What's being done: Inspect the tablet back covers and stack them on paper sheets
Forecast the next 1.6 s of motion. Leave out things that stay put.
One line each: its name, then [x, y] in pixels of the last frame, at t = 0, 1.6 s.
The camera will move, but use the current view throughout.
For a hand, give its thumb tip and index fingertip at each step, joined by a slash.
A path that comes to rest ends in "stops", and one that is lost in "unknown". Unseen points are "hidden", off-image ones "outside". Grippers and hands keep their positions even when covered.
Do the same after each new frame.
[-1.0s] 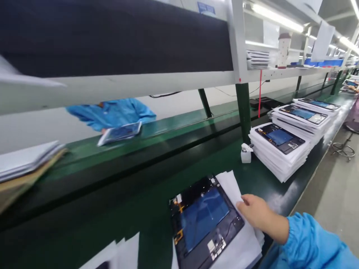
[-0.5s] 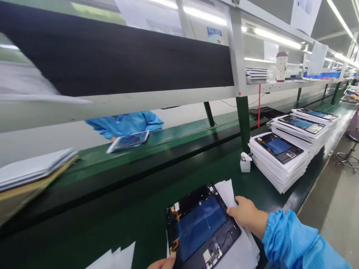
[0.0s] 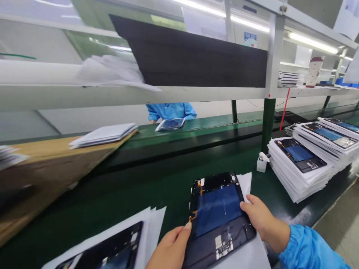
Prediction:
white paper sheet: [250, 256] [216, 264]
right hand: [242, 199]/[242, 196] [230, 235]/[238, 221]

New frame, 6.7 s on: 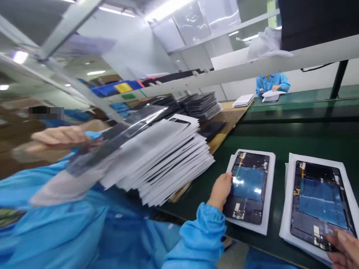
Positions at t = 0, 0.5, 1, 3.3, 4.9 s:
black tablet back cover: [247, 187] [241, 180] [241, 180] hidden hidden
white paper sheet: [268, 198] [221, 192] [221, 192] hidden hidden
black tablet back cover: [320, 205] [320, 205] [317, 199] [244, 182] hidden
white paper sheet: [287, 209] [287, 209] outside [263, 188] [223, 194]
white paper sheet: hidden hidden hidden [286, 210] [316, 211]
left hand: [231, 174]/[235, 180] [271, 175]/[272, 179] [293, 180]/[293, 186] [228, 171]/[230, 178] unknown

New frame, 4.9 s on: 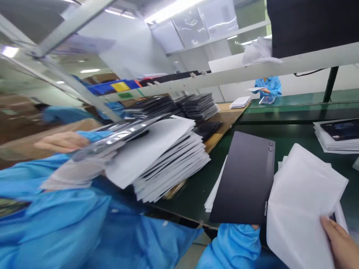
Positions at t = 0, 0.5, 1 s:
right hand: [321, 211]/[318, 215] [320, 216]/[318, 219] [306, 198]/[303, 201]

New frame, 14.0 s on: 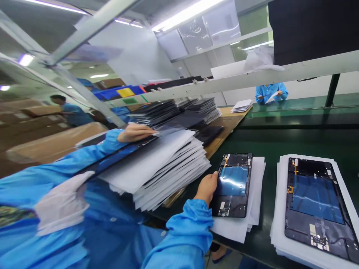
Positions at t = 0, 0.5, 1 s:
white paper sheet: [233, 228] [238, 219] [209, 207]
left hand: [217, 172]/[219, 182] [230, 167]/[233, 172] [287, 181]/[286, 192]

